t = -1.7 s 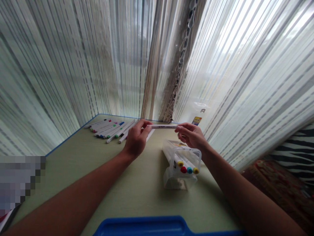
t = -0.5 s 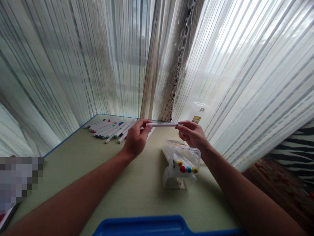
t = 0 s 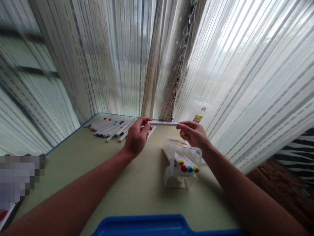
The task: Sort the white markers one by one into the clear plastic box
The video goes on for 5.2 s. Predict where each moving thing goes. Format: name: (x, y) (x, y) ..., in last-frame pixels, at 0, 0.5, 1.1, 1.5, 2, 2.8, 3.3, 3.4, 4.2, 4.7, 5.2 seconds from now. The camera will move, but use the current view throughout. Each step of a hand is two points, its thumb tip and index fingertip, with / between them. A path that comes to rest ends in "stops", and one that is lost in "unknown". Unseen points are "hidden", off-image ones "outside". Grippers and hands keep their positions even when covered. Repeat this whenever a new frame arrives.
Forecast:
left hand: (151, 123)/(152, 122) (154, 124)/(153, 123) (149, 123)/(153, 124) (153, 124)/(152, 125) (156, 125)/(152, 125) (152, 122)/(153, 125) (158, 128)/(152, 128) (158, 128)/(152, 128) (158, 127)/(153, 127) (156, 125)/(154, 127) (153, 123)/(156, 124)

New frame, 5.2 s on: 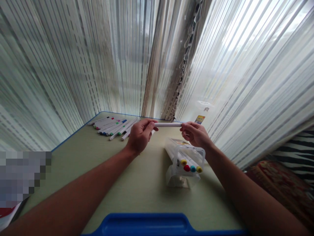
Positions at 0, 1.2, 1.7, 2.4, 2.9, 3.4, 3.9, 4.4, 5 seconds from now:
left hand: (156, 122)/(159, 124) (161, 126)/(157, 125) (162, 126)/(158, 126) (159, 124)/(157, 123) (155, 122)/(157, 123) stops

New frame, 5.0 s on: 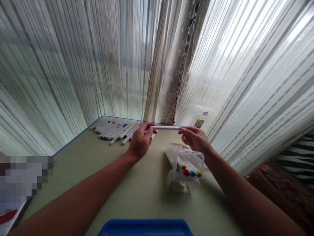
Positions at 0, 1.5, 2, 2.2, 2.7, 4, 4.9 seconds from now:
left hand: (153, 128)/(156, 127) (158, 130)/(156, 128) (160, 130)/(156, 128) (159, 130)/(156, 129) (154, 129)/(155, 127) (160, 131)/(156, 131) (160, 132)/(157, 132)

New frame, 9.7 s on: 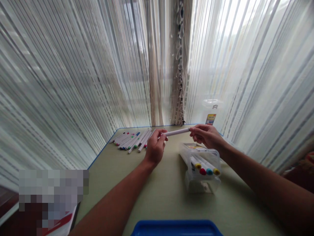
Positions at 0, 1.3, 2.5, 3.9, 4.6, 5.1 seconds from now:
right hand: (190, 129)/(191, 133) (191, 128)/(192, 132) (192, 127)/(193, 132) (191, 129)/(191, 131) (189, 132)/(190, 124) (186, 137)/(186, 132)

